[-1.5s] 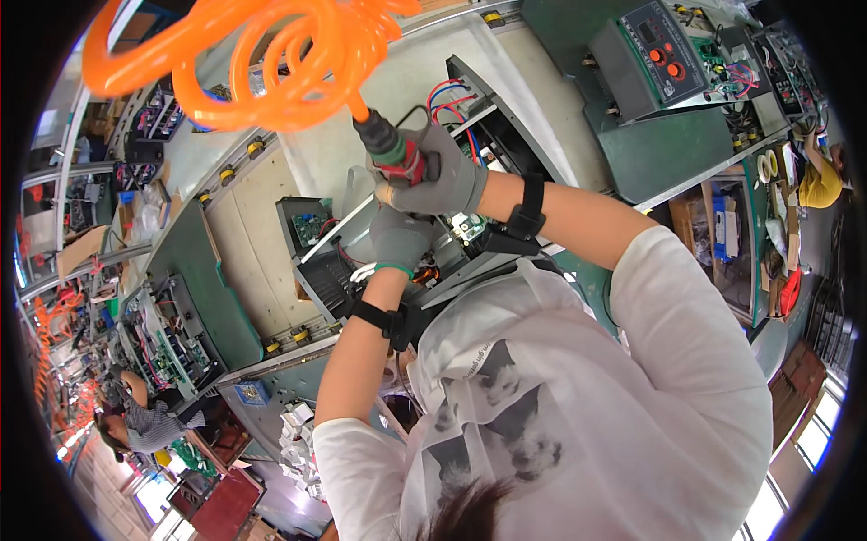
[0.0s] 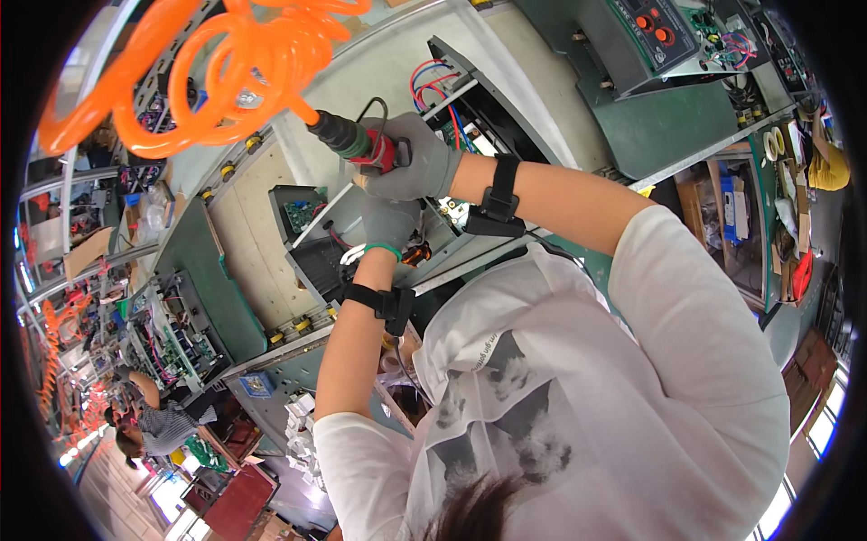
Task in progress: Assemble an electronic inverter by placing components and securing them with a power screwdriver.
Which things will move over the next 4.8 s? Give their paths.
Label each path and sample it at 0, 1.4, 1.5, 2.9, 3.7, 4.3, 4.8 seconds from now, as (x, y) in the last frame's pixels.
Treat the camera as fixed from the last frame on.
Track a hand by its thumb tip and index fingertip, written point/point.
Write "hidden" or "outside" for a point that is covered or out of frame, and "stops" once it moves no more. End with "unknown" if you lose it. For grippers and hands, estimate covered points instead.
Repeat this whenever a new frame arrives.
red pneumatic screwdriver: (366, 146) (586, 110) (587, 110) (610, 102) (632, 106) (628, 108) (635, 103)
left hand: (410, 185)/(403, 176) (449, 181)/(457, 176) (451, 182)/(457, 177) (482, 166)/(482, 163) (478, 163)/(492, 147) (480, 164)/(479, 154) (426, 197)/(436, 184)
right hand: (364, 183)/(353, 151) (583, 107)/(588, 65) (583, 108)/(588, 67) (623, 90)/(614, 58) (655, 86)/(646, 60) (647, 87)/(639, 63) (649, 81)/(644, 61)

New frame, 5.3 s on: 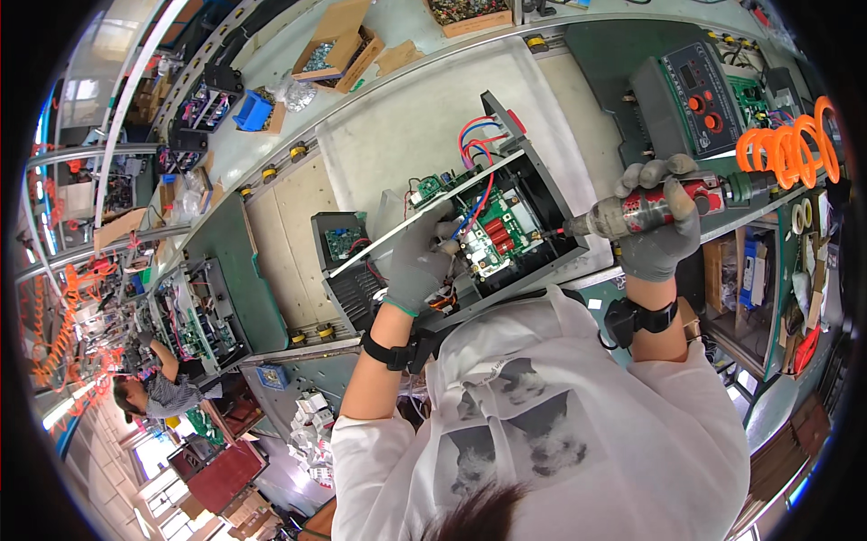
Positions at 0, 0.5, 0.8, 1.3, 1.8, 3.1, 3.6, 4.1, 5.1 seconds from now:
red pneumatic screwdriver: (654, 207) (642, 208) (632, 207) (639, 208) (645, 214) (565, 213) (537, 207) (517, 216) (572, 268)
left hand: (455, 239)/(443, 207) (462, 205)/(459, 220) (480, 197)/(469, 227) (484, 186)/(475, 204) (499, 177)/(487, 191) (469, 212)/(478, 218) (476, 212)/(469, 211) (473, 208)/(465, 204) (323, 268)/(322, 264)
right hand: (673, 190)/(675, 163) (660, 188)/(660, 162) (647, 186)/(649, 160) (657, 191)/(657, 165) (660, 194)/(664, 166) (522, 215)/(537, 186) (486, 224)/(490, 202) (472, 237)/(470, 215) (568, 263)/(573, 218)

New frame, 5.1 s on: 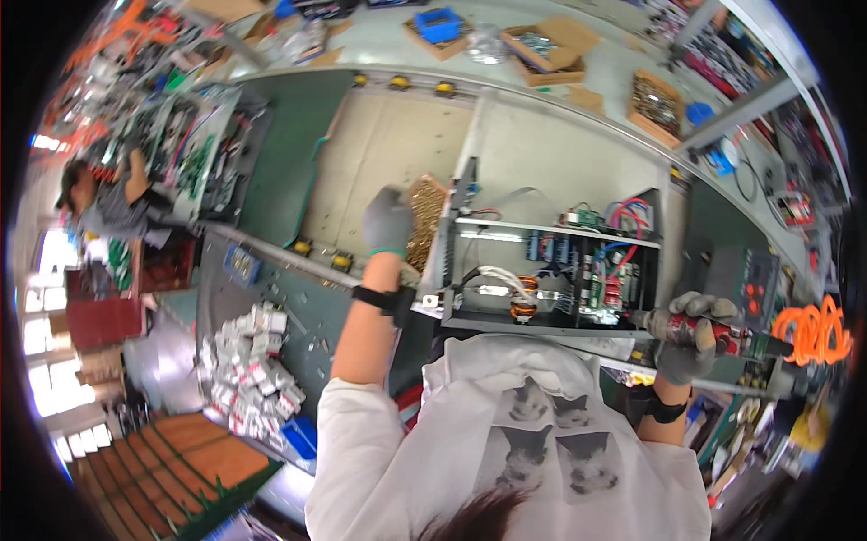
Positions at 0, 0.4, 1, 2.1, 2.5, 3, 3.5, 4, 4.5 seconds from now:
red pneumatic screwdriver: (698, 331) (696, 359) (685, 377) (695, 387) (701, 377) (705, 370) (707, 338) (701, 311) (702, 312)
left hand: (408, 203)/(405, 199) (405, 250)/(403, 241) (396, 227)/(391, 227) (588, 342)/(593, 331) (608, 279)/(602, 288) (601, 268)/(591, 279) (610, 267)/(597, 267) (607, 280)/(598, 280) (608, 286)/(600, 278)
right hand: (701, 327)/(714, 304) (702, 351)/(717, 336) (700, 371)/(714, 359) (716, 400)/(726, 374) (725, 385)/(732, 365) (720, 369)/(724, 356) (716, 332)/(724, 325) (697, 295)/(709, 289) (688, 289)/(702, 285)

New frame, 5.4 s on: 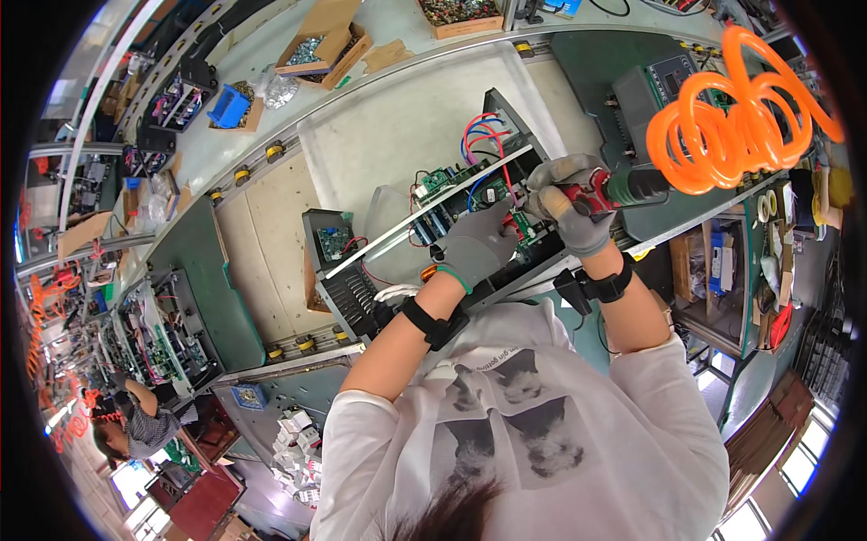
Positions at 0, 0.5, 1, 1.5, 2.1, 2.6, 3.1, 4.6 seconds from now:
red pneumatic screwdriver: (596, 193) (568, 196) (611, 167) (535, 92) (615, 121) (621, 286) (637, 268) (570, 268)
inverter chassis with control panel: (433, 223) (433, 223) (433, 223) (450, 245) (415, 205) (448, 243) (474, 229) (618, 174)
left hand: (507, 230)/(508, 202) (512, 228)/(505, 219) (413, 247)/(394, 218) (337, 277)/(330, 268) (314, 263)/(311, 245) (357, 302)/(343, 286) (395, 300)/(390, 287) (309, 309)/(289, 307)
right hand: (540, 196)/(553, 177) (520, 203)/(531, 186) (580, 149)/(590, 129) (520, 119)/(531, 101) (583, 140)/(598, 118) (586, 279)/(601, 269) (609, 256)/(630, 250) (542, 277)/(550, 261)

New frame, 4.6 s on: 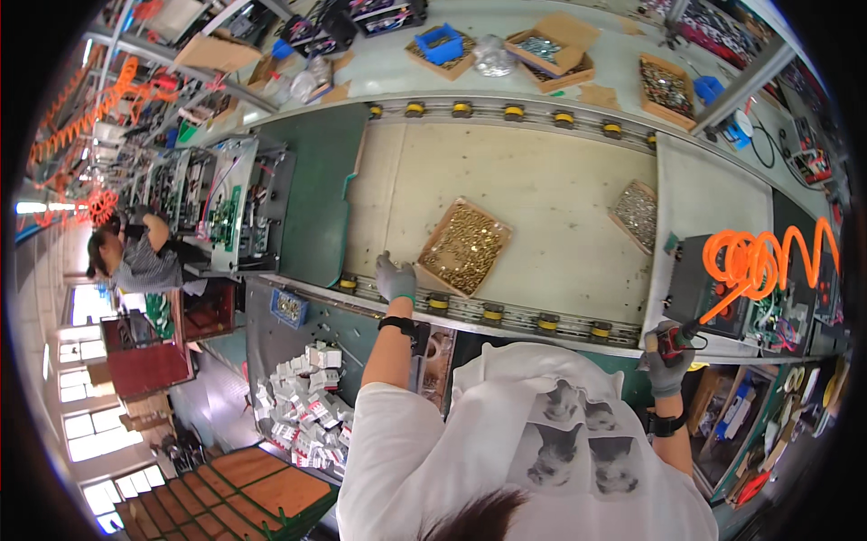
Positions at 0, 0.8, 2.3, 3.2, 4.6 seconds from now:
red pneumatic screwdriver: (672, 342) (618, 284) (632, 343) (638, 377) (609, 393)
inverter chassis with green circuit board: (244, 203) (244, 203) (497, 249) (526, 240) (526, 240)
white circuit breaker: hidden (210, 275) (210, 275) (470, 247) (470, 214)
green conveyor pallet: (309, 189) (310, 193) (534, 240) (561, 231) (561, 231)
left hand: (408, 266)/(387, 252) (352, 262)/(339, 256) (464, 337)/(448, 306) (463, 294)/(459, 255) (418, 242)/(469, 222)
right hand: (648, 340)/(660, 330) (593, 291)/(606, 272) (611, 341)/(623, 333) (622, 365)/(632, 362) (592, 382)/(605, 377)

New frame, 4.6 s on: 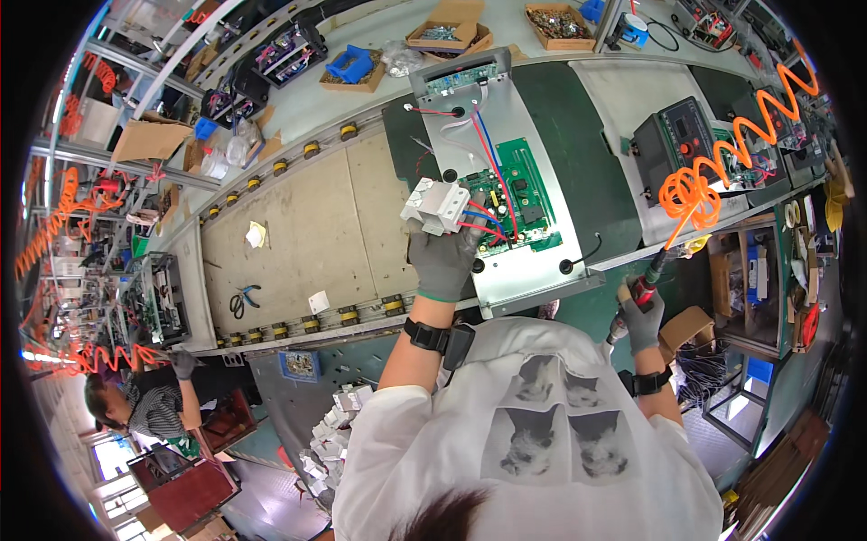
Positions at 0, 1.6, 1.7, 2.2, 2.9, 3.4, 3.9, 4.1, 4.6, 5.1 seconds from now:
red pneumatic screwdriver: (639, 293) (625, 287) (614, 283) (609, 283) (598, 284) (582, 291) (601, 292) (608, 291) (634, 272) (677, 209)
inverter chassis with green circuit board: (501, 183) (501, 183) (501, 183) (501, 183) (501, 183) (501, 183) (501, 183) (499, 190) (507, 189) (537, 160)
white circuit breaker: (436, 206) (478, 263) (482, 260) (499, 254) (478, 255) (462, 250) (513, 263) (536, 269) (570, 294) (624, 217)
left hand: (405, 219)/(443, 186) (505, 282)/(515, 248) (508, 280)/(518, 246) (522, 279)/(529, 245) (517, 291)/(526, 250) (508, 302)/(530, 243) (498, 312)/(531, 247) (497, 312)/(528, 256) (509, 319)/(533, 246) (592, 258)/(587, 190)
right hand: (619, 292)/(628, 283) (606, 297)/(616, 273) (592, 307)/(596, 263) (576, 309)/(585, 260) (565, 311)/(575, 259) (556, 307)/(579, 257) (570, 301)/(585, 258) (575, 306)/(589, 260) (601, 284)/(610, 260) (650, 216)/(658, 192)

